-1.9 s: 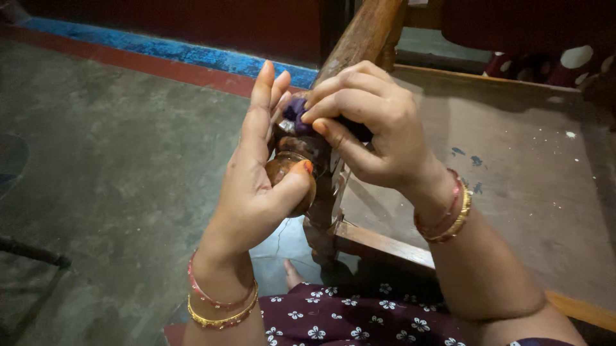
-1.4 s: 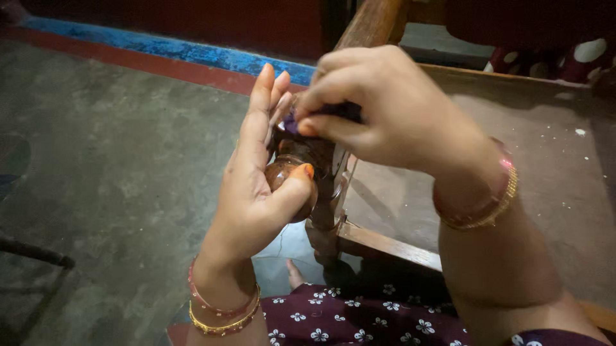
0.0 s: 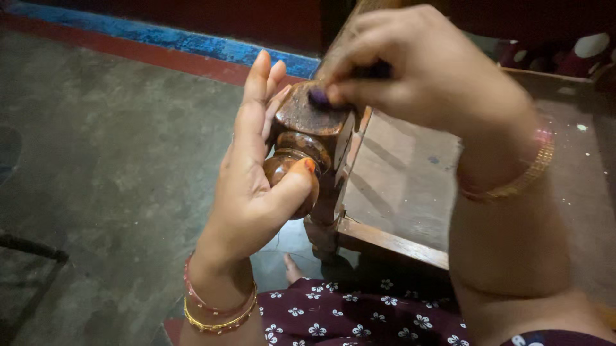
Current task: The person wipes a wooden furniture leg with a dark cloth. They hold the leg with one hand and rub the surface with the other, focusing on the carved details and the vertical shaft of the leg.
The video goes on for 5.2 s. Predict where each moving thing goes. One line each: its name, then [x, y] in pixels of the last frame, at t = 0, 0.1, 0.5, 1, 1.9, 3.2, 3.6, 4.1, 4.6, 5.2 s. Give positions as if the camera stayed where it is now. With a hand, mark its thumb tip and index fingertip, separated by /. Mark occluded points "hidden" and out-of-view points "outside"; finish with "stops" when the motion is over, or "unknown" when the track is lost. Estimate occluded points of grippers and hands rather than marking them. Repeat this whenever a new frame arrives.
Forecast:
dark purple cloth: [322, 95] [326, 69] [330, 87] [353, 87] [381, 130] outside [383, 85] [366, 97] [354, 106] [360, 151]
left hand: [296, 171]/[257, 63] [297, 173]/[256, 62] [301, 173]/[255, 59] [295, 171]/[252, 57] [356, 130]/[344, 85] [340, 119]/[320, 95] [338, 121]/[312, 90] [358, 115]/[338, 76] [371, 120]/[350, 70] [359, 122]/[338, 76]
right hand: [327, 105]/[321, 83] [302, 93]/[299, 73] [336, 95]/[334, 74] [358, 95]/[355, 81] [359, 110]/[361, 94] outside [401, 76]/[395, 66] [329, 91]/[343, 78] [334, 111]/[361, 82] [361, 164]/[367, 150]

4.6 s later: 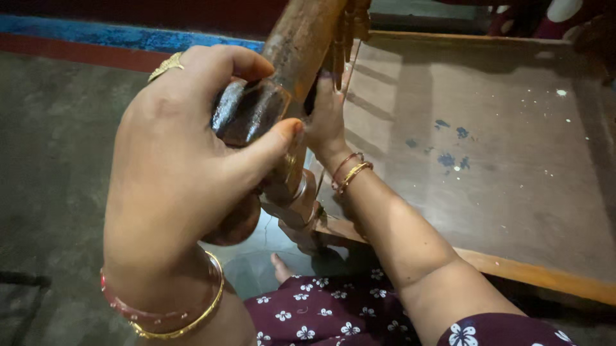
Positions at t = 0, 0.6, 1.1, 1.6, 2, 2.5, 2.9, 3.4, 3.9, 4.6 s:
dark purple cloth: [312, 94] [330, 139] [312, 108] [309, 111] [312, 106] [311, 94] [312, 104] [307, 141] [341, 30] [329, 79]
left hand: [290, 127]/[258, 74] [275, 132]/[244, 83] [280, 135]/[252, 88] [286, 130]/[261, 82] [289, 131]/[262, 80] [287, 133]/[261, 84] [291, 135]/[265, 83] [279, 137]/[253, 86] [298, 144]/[270, 88] [303, 139]/[275, 81]
right hand: [293, 103]/[315, 68] [332, 153]/[337, 137] [298, 127]/[305, 94] [301, 122]/[295, 119] [295, 118]/[291, 112] [299, 102]/[304, 67] [292, 74]/[286, 68] [311, 154]/[308, 129] [327, 40]/[331, 26] [311, 84]/[341, 56]

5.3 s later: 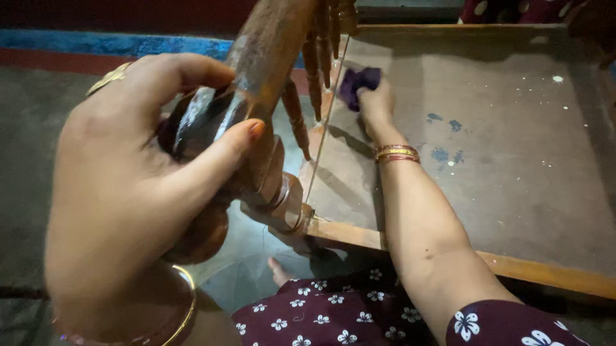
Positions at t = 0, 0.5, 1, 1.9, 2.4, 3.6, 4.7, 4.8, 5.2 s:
dark purple cloth: [357, 86] [310, 73] [316, 121] [338, 132] hidden [329, 168] [312, 157] [319, 156] [318, 163]
left hand: [246, 130]/[219, 75] [255, 119]/[227, 67] [261, 132]/[234, 70] [248, 125]/[221, 71] [263, 151]/[230, 70] [278, 165]/[260, 135] [371, 208]/[349, 179] stops
right hand: [357, 89]/[361, 80] [299, 74]/[318, 50] [297, 74]/[301, 70] [355, 129]/[338, 120] [317, 12]/[317, 6] [351, 155]/[335, 147] [321, 160]/[314, 149] [328, 146]/[317, 138] [329, 172]/[316, 163]

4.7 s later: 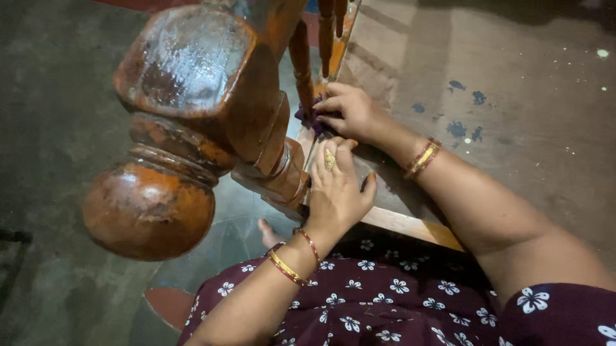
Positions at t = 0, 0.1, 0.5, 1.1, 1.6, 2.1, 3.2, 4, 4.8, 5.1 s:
dark purple cloth: [312, 116] [320, 116] [319, 123] [308, 119] [299, 116] [342, 102] [326, 78] [337, 54] [344, 37] [340, 21]
left hand: [372, 174]/[351, 143] [372, 174]/[351, 143] [371, 170]/[350, 142] [379, 174]/[357, 145] [381, 177]/[358, 146] [382, 179]/[366, 158] [379, 174]/[366, 171] [374, 168]/[362, 134] [373, 167]/[367, 139] [372, 164]/[367, 136]
right hand: [322, 120]/[315, 107] [330, 105]/[318, 95] [330, 134]/[317, 123] [310, 136]/[308, 130] [307, 133]/[306, 127] [351, 110]/[344, 95] [335, 93]/[322, 80] [347, 69]/[334, 59] [360, 51]/[345, 37] [338, 41]/[333, 24]

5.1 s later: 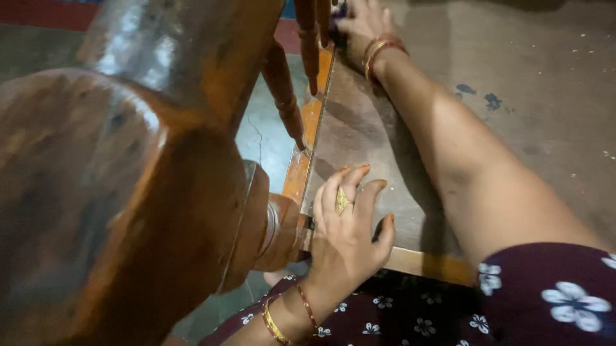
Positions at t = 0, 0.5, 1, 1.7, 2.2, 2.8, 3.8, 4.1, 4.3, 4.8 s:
dark purple cloth: [339, 23] [344, 32] [389, 41] [410, 75] [393, 91] [413, 98] [400, 95] [410, 74] [399, 75] [378, 66]
left hand: [387, 218]/[380, 185] [390, 219]/[382, 188] [408, 183]/[389, 152] [388, 84]/[356, 66] [373, 77]/[366, 71] [383, 86]/[355, 56] [386, 94]/[372, 71] [390, 83]/[383, 75] [384, 82]/[377, 77] [351, 76]/[344, 66]
right hand: [338, 47]/[331, 28] [342, 56]/[333, 40] [414, 33]/[402, 26] [397, 88]/[404, 60] [405, 101]/[401, 60] [435, 64]/[433, 42] [390, 88]/[388, 61] [404, 59]/[423, 42] [393, 63]/[407, 51] [378, 72]/[381, 43]

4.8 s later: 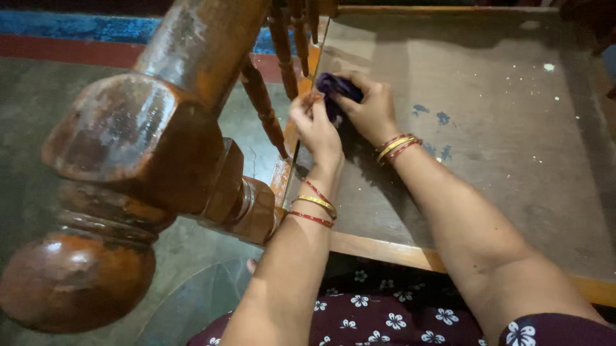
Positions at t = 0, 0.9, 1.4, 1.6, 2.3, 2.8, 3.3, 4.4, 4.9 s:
dark purple cloth: [336, 91] [308, 92] [300, 77] [298, 59] [272, 52] [276, 48] [279, 52] [309, 81] [310, 83]
left hand: [316, 100]/[311, 93] [316, 115]/[280, 92] [315, 116]/[280, 92] [315, 117]/[281, 94] [306, 110]/[282, 95] [317, 116]/[280, 93] [312, 116]/[279, 94] [316, 115]/[279, 92] [318, 117]/[280, 89]
right hand: [334, 95]/[335, 74] [301, 89]/[302, 76] [300, 82]/[299, 67] [294, 63]/[297, 45] [290, 62]/[271, 49] [290, 52]/[277, 42] [294, 52]/[278, 40] [299, 60]/[298, 52] [300, 59]/[301, 57]

